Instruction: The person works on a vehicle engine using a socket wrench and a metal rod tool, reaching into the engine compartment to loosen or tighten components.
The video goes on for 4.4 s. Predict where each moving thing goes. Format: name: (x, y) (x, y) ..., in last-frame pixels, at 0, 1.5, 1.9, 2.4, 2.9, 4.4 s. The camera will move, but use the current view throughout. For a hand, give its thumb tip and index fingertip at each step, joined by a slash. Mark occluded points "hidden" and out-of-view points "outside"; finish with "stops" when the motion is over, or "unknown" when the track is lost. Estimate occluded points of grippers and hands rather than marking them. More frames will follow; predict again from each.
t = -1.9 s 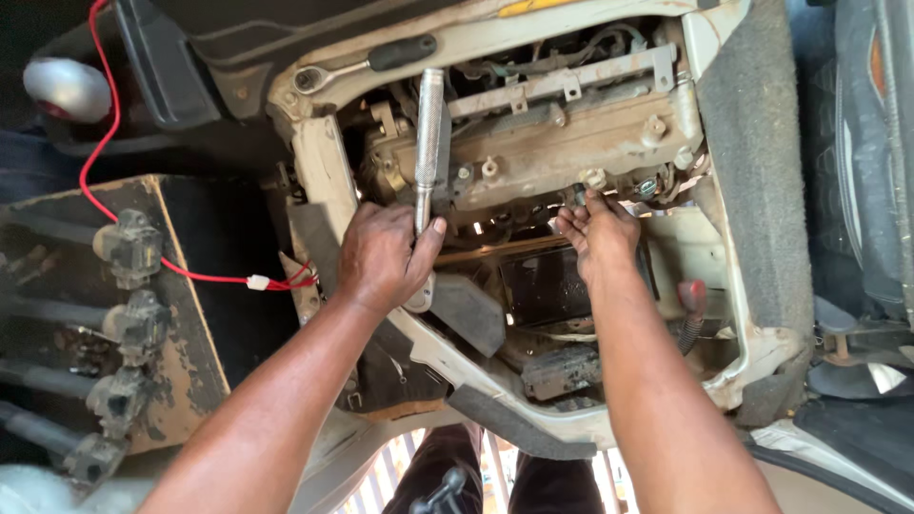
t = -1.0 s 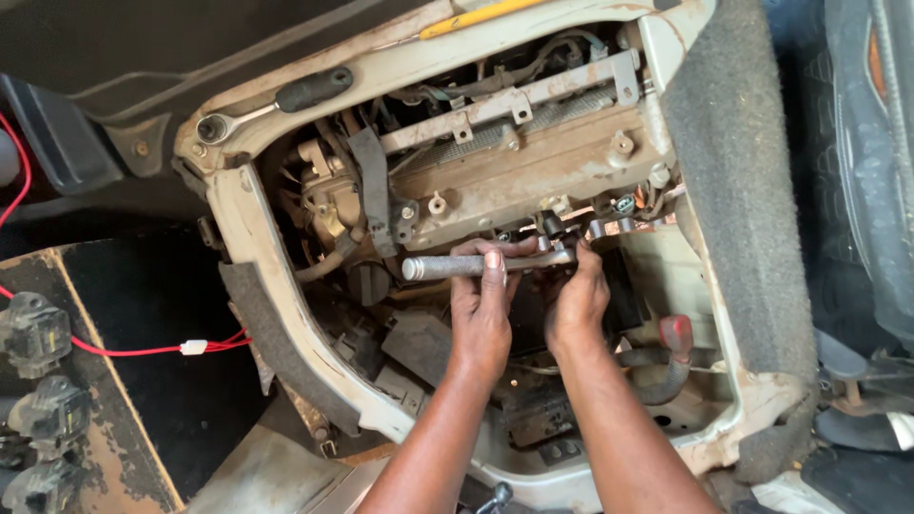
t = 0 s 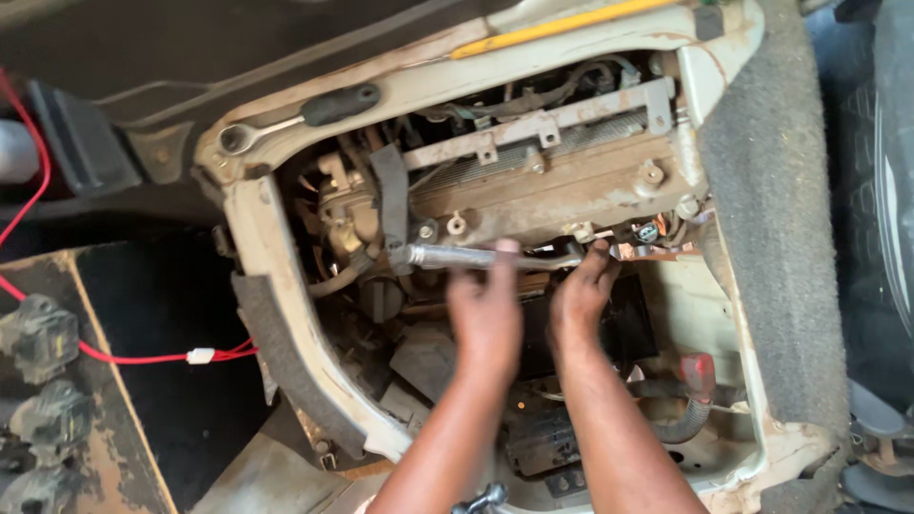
long silver ratchet wrench: (493, 258) (442, 258) (604, 187) (584, 197) (577, 180) (462, 257)
left hand: (497, 245)/(500, 245) (546, 229)/(554, 222) (582, 261)/(550, 245) (585, 258)/(549, 239) (583, 276)/(573, 267) (593, 286)/(577, 266)
right hand: (603, 246)/(608, 241) (322, 321)/(320, 272) (634, 108)/(667, 79) (570, 95)/(587, 93) (472, 117)/(537, 110) (353, 239)/(413, 204)

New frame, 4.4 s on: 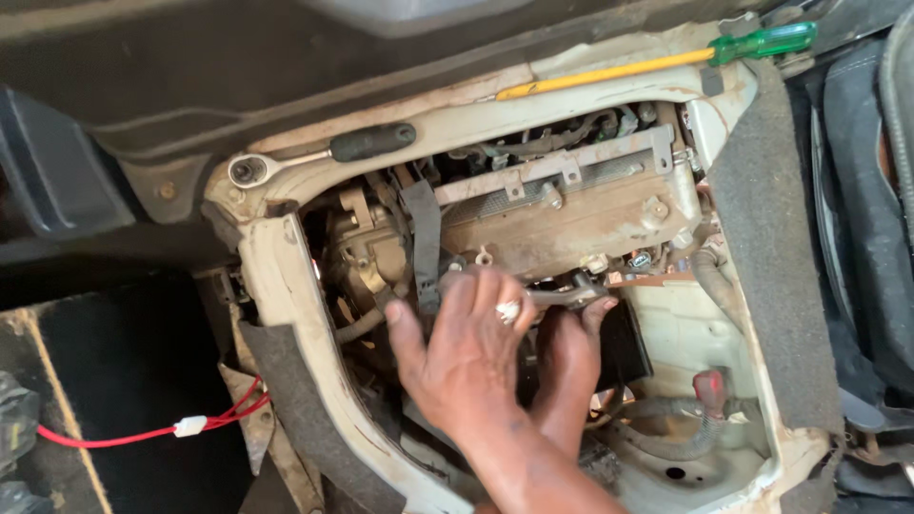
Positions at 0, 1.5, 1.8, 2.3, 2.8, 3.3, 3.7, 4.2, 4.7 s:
long silver ratchet wrench: (507, 297) (623, 247) (600, 244) (585, 243) (491, 301) (684, 231) (655, 227) (550, 237) (510, 282)
left hand: (609, 317)/(589, 300) (604, 304)/(563, 295) (597, 302)/(565, 301) (609, 298)/(582, 300) (601, 307)/(580, 330) (610, 300)/(573, 290) (616, 304)/(581, 304) (599, 307)/(591, 299) (604, 306)/(578, 326)
right hand: (441, 285)/(497, 251) (638, 168)/(658, 182) (612, 161)/(608, 205) (541, 185)/(545, 227) (366, 303)/(392, 293) (774, 110)/(769, 142) (730, 110)/(685, 191) (492, 218)/(484, 199) (386, 256)/(420, 263)

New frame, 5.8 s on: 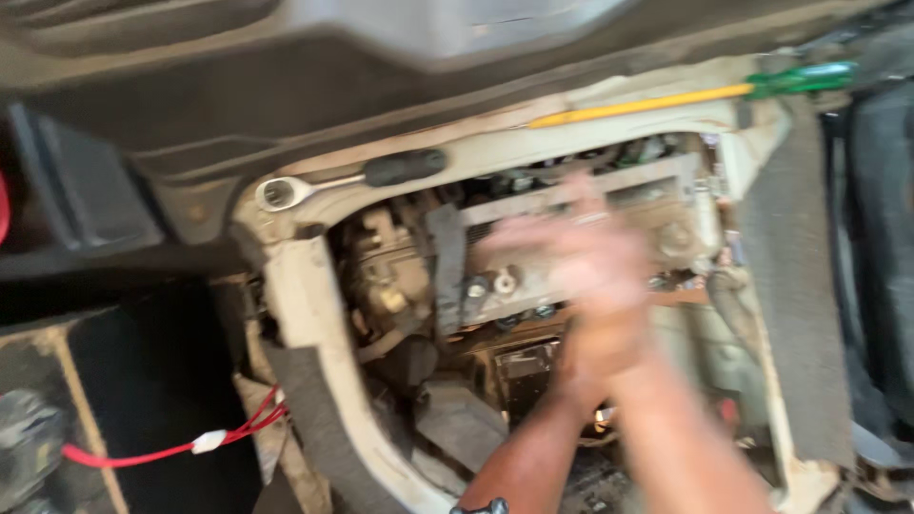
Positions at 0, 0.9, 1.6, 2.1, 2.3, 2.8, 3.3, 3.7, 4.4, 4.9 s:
long silver ratchet wrench: (593, 271) (691, 263) (684, 265) (511, 317) (525, 314) (717, 244) (596, 299) (523, 332) (718, 262) (683, 251)
left hand: (639, 328)/(613, 331) (638, 331)/(601, 313) (643, 325)/(605, 319) (636, 332)/(611, 342) (625, 329)/(600, 341) (634, 324)/(603, 316) (643, 323)/(612, 325) (630, 323)/(616, 346) (637, 327)/(596, 312) (645, 318)/(610, 308)
right hand: (553, 260)/(501, 252) (782, 205)/(774, 187) (846, 164)/(683, 222) (385, 381)/(374, 270) (422, 316)/(411, 285) (837, 148)/(825, 133) (567, 214)/(535, 187) (396, 352)/(389, 274) (830, 194)/(837, 191) (820, 128)/(708, 170)

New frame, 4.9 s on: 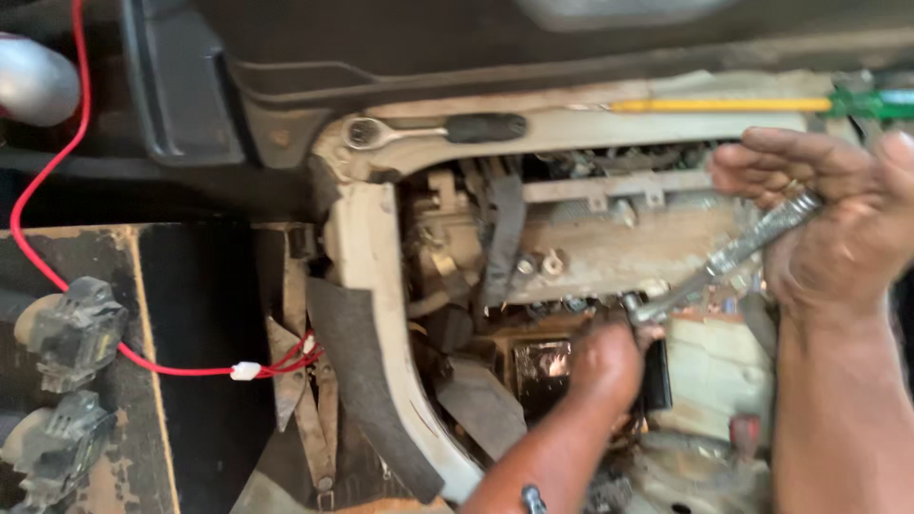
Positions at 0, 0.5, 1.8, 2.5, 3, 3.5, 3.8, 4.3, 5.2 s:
long silver ratchet wrench: (721, 263) (553, 292) (676, 268) (547, 299) (743, 282) (615, 304) (552, 315) (725, 280) (740, 282)
left hand: (664, 329)/(628, 318) (645, 327)/(624, 333) (650, 329)/(613, 323) (633, 331)/(610, 327) (664, 337)/(623, 316) (644, 335)/(621, 330) (612, 348)/(599, 348) (649, 330)/(609, 314) (646, 332)/(606, 308)
right hand: (896, 146)/(772, 180) (477, 314)/(492, 200) (728, 166)/(675, 147) (451, 299)/(451, 262) (877, 201)/(864, 190) (595, 294)/(659, 240) (478, 328)/(503, 280) (805, 235)/(814, 227) (862, 234)/(853, 232)

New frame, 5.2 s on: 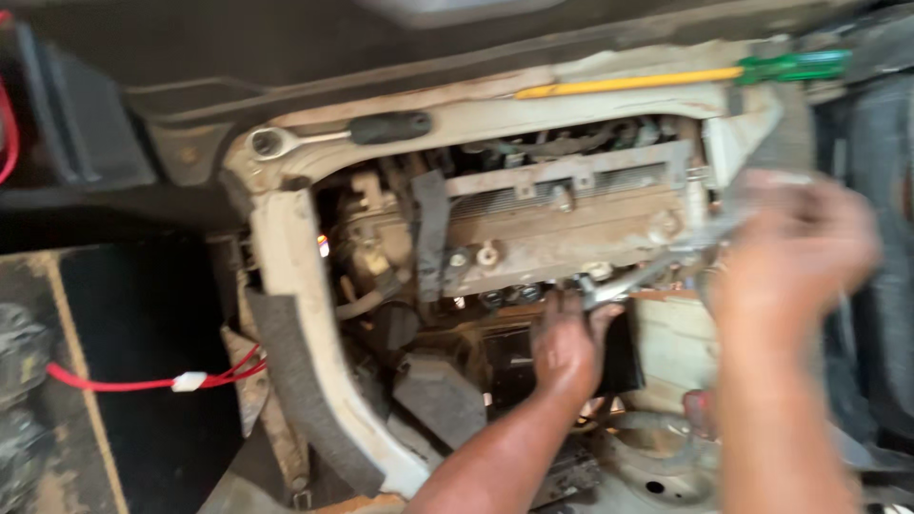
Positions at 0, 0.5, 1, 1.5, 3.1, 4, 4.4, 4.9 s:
long silver ratchet wrench: (678, 250) (676, 247) (673, 244) hidden (627, 234) (504, 294) (662, 230) (633, 243)
left hand: (606, 309)/(569, 289) (603, 319)/(577, 303) (614, 302)/(571, 289) (602, 303)/(583, 295) (597, 301)/(560, 289) stops
right hand: (768, 191)/(761, 189) (493, 277)/(536, 243) (764, 143)/(766, 160) (479, 269)/(521, 261) (661, 181)/(680, 198) (416, 323)/(428, 306) (725, 140)/(729, 149) (560, 220)/(577, 216)

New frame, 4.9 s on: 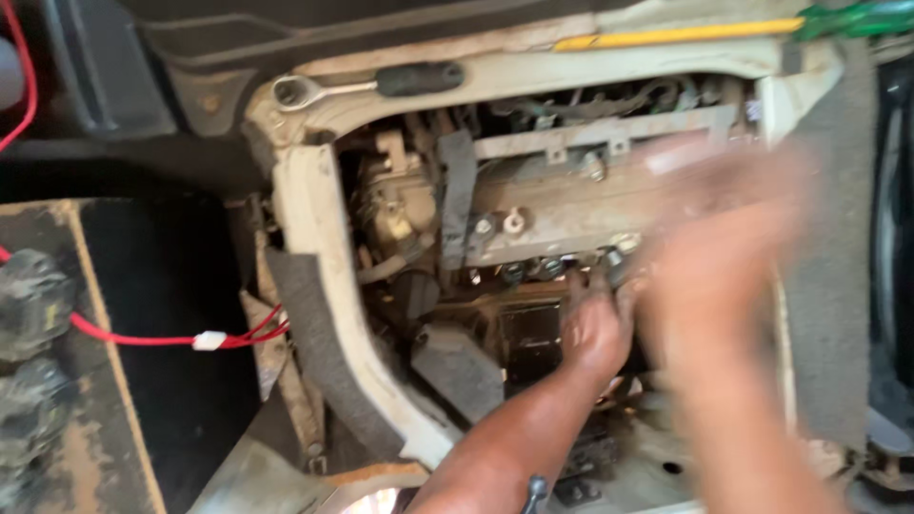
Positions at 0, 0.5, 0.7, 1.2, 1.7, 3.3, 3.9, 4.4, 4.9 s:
long silver ratchet wrench: (685, 228) (553, 276) (726, 223) (716, 217) (708, 212) hidden (650, 207) (531, 264) (532, 271)
left hand: (633, 286)/(596, 263) (633, 292)/(596, 279) (640, 285)/(598, 275) (636, 281)/(600, 272) (635, 275)/(593, 254) (611, 276)/(577, 258) (617, 276)/(584, 266) (610, 285)/(584, 279) (607, 288)/(585, 281)
right hand: (612, 198)/(632, 194) (486, 269)/(498, 248) (821, 118)/(823, 148) (803, 123)/(803, 143) (749, 140)/(758, 153) (571, 219)/(591, 197) (684, 101)/(695, 112) (477, 258)/(507, 215) (445, 290)/(454, 260)

